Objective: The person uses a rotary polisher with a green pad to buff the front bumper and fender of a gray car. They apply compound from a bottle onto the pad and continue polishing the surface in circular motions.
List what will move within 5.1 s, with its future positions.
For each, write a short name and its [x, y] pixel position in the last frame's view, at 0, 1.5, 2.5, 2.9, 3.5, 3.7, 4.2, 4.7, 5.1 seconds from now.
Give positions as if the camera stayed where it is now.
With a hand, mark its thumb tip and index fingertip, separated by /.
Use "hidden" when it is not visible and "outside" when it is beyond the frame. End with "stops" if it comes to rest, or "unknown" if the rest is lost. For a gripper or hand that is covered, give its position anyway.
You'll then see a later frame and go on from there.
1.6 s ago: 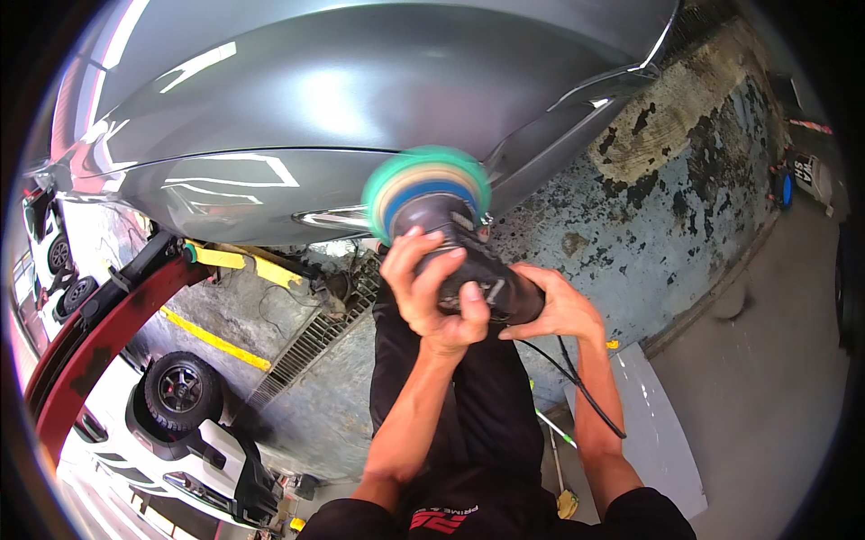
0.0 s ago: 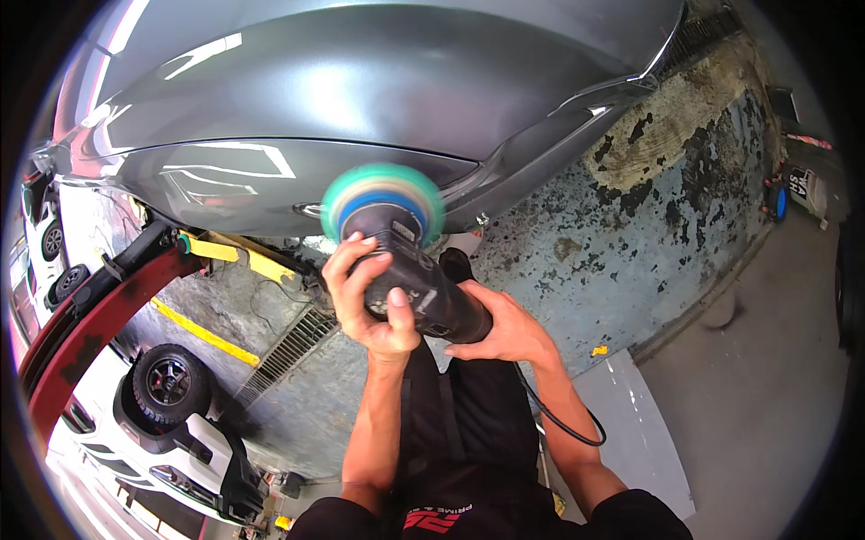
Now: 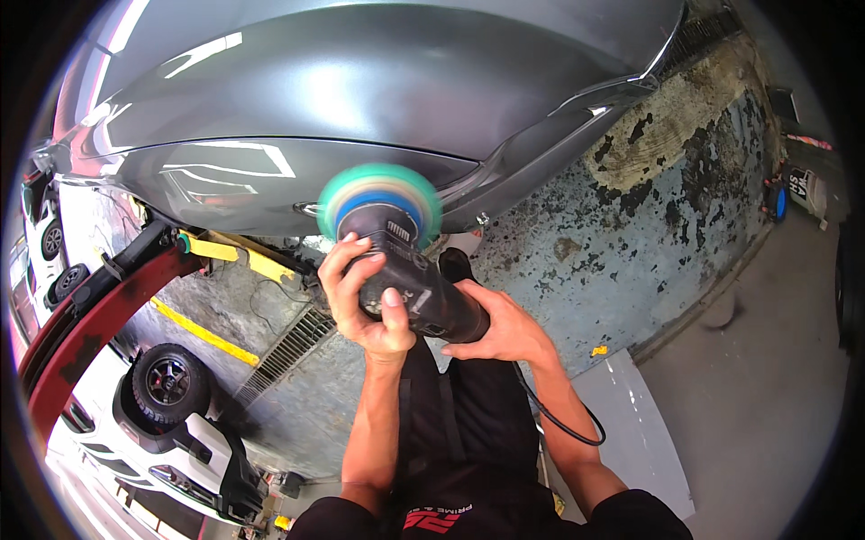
black rotary polisher with green pad: [401, 271] [414, 233] [300, 238] [336, 236] [463, 235] [467, 234] [402, 256] [475, 246] [393, 230]
left hand: [396, 287]/[378, 256] [423, 265]/[414, 231] [268, 263]/[252, 230] [318, 256]/[302, 220] [490, 258]/[497, 226] [494, 258]/[503, 228] [398, 260]/[385, 220] [505, 269]/[515, 234] [401, 261]/[396, 222]
right hand: [447, 354]/[446, 299] [440, 329]/[447, 273] [345, 319]/[356, 259] [374, 325]/[386, 262] [469, 333]/[474, 276] [471, 332]/[472, 276] [424, 352]/[436, 289] [477, 346]/[479, 295] [409, 326]/[420, 273]

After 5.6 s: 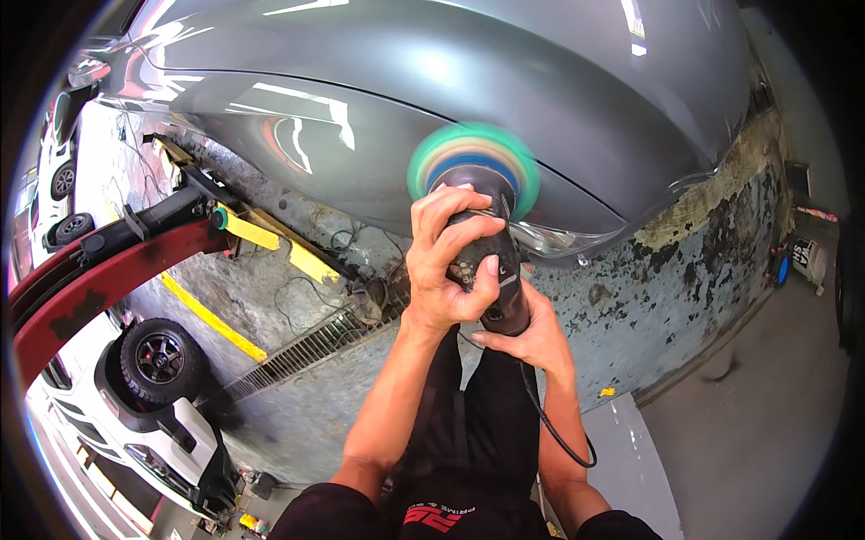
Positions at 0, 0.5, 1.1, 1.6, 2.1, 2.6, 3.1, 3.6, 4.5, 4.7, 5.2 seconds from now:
black rotary polisher with green pad: [481, 236] [401, 208] [312, 187] [283, 185] [327, 211] [350, 222] [383, 233] [335, 211] [348, 219] [369, 230] [321, 212]
left hand: [491, 262]/[493, 223] [393, 220]/[386, 183] [276, 188]/[272, 153] [233, 179]/[233, 147] [286, 211]/[281, 176] [314, 224]/[308, 189] [363, 242]/[356, 206] [300, 212]/[296, 176] [318, 225]/[314, 190] [350, 240]/[342, 206] [282, 216]/[279, 182]
right hand: [473, 337]/[492, 285] [414, 325]/[445, 248] [345, 284]/[377, 204] [309, 267]/[342, 205] [357, 296]/[376, 236] [380, 309]/[397, 249] [408, 324]/[423, 268] [361, 298]/[381, 244] [374, 308]/[393, 256] [392, 320]/[410, 267] [348, 299]/[370, 245]

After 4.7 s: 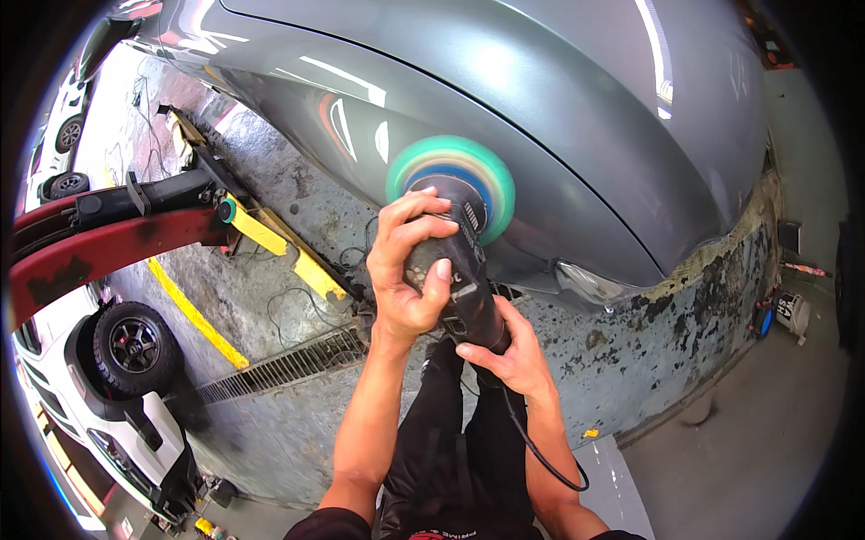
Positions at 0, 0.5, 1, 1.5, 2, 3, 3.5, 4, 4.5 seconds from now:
black rotary polisher with green pad: [453, 256] [409, 227] [460, 267] [510, 289] [523, 299] [611, 307] [516, 272] [491, 292] [507, 318]
left hand: [447, 265]/[447, 226] [376, 222]/[375, 182] [445, 265]/[440, 223] [505, 286]/[504, 241] [530, 268]/[549, 232] [682, 275]/[691, 236] [537, 215]/[557, 189] [487, 258]/[507, 229] [503, 320]/[510, 290]
right hand: [456, 352]/[471, 300] [418, 326]/[439, 271] [461, 351]/[475, 301] [496, 362]/[510, 302] [504, 351]/[529, 276] [619, 344]/[607, 312] [509, 328]/[515, 256] [481, 340]/[500, 264] [492, 352]/[508, 295]

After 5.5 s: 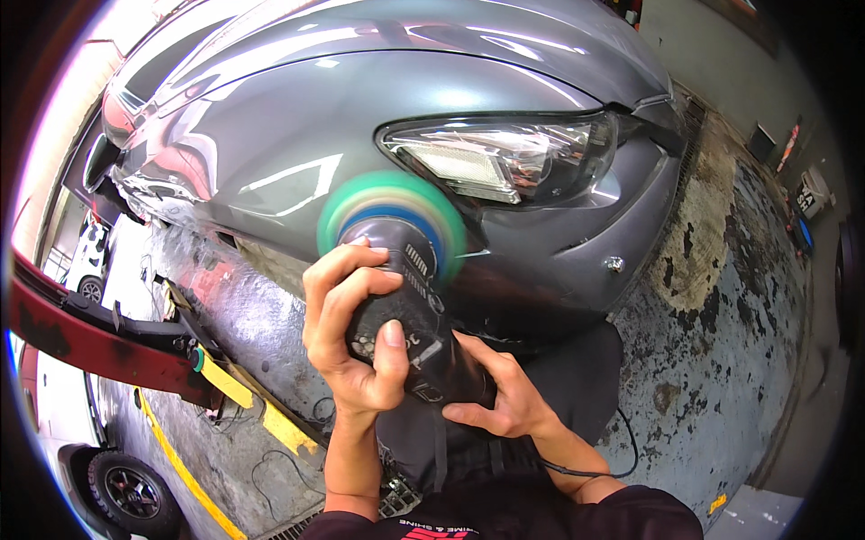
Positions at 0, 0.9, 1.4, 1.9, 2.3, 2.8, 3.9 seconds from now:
black rotary polisher with green pad: [403, 308] [357, 299] [384, 276] [424, 270] [364, 296] [277, 302] [330, 266]
left hand: [399, 327]/[385, 278] [325, 310]/[313, 254] [362, 292]/[347, 233] [432, 310]/[419, 262] [342, 311]/[328, 262] [224, 299]/[222, 254] [277, 185]/[288, 152]
right hand: [442, 415]/[444, 332] [393, 405]/[396, 318] [421, 389]/[421, 299] [480, 384]/[474, 302] [420, 398]/[414, 324] [322, 386]/[326, 307] [366, 376]/[386, 264]

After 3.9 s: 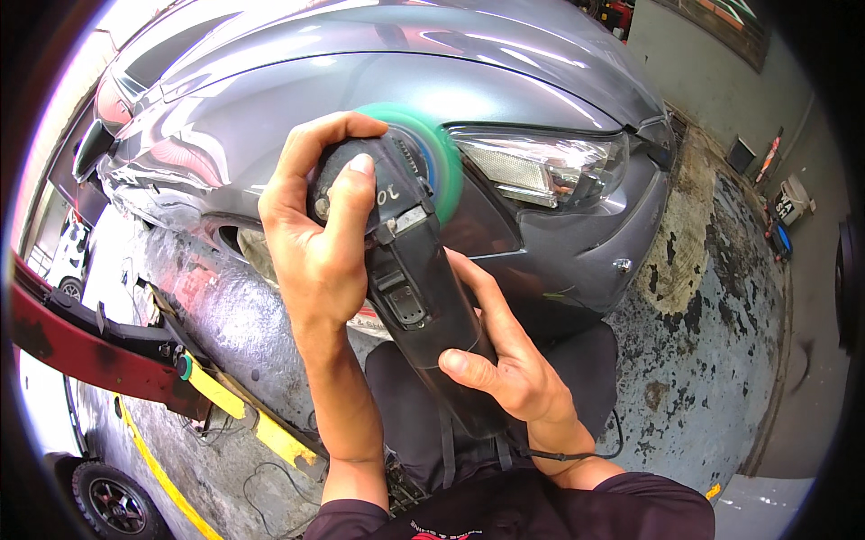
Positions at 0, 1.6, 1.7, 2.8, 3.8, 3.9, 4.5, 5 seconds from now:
black rotary polisher with green pad: [404, 250] [470, 248] [471, 247] [326, 256] [209, 243] [199, 234] [216, 233] [261, 243]
left hand: [362, 160]/[369, 131] [472, 239]/[463, 190] [474, 240]/[463, 192] [296, 294]/[282, 250] [171, 249]/[176, 217] [159, 228]/[169, 196] [177, 222]/[192, 188] [230, 223]/[237, 185]
right hand: [436, 362]/[440, 255] [534, 348]/[506, 281] [537, 347]/[508, 278] [384, 365]/[386, 281] [229, 322]/[255, 261] [208, 314]/[245, 250] [237, 334]/[264, 271] [290, 361]/[310, 288]

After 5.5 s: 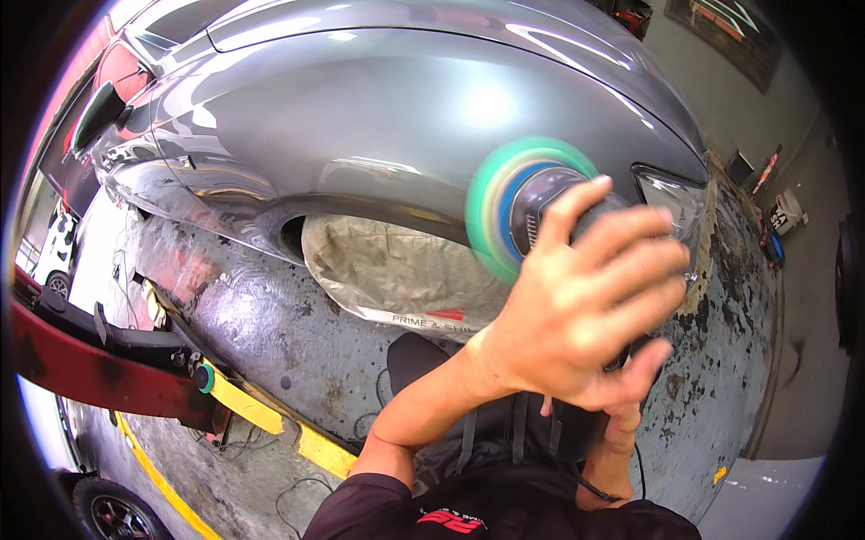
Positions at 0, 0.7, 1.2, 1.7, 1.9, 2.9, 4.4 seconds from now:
black rotary polisher with green pad: [574, 263] [525, 238] [424, 188] [348, 184] [334, 179] [499, 157] [328, 209]
left hand: [648, 345]/[664, 293] [529, 145]/[532, 132] [330, 59]/[377, 57] [245, 83]/[296, 67] [232, 86]/[282, 72] [486, 40]/[490, 48] [228, 144]/[271, 119]
right hand: [607, 398]/[575, 331] [579, 397]/[538, 219] [534, 341]/[453, 174] [446, 297]/[376, 153] [424, 280]/[359, 151] [635, 309]/[551, 166] [419, 321]/[358, 189]

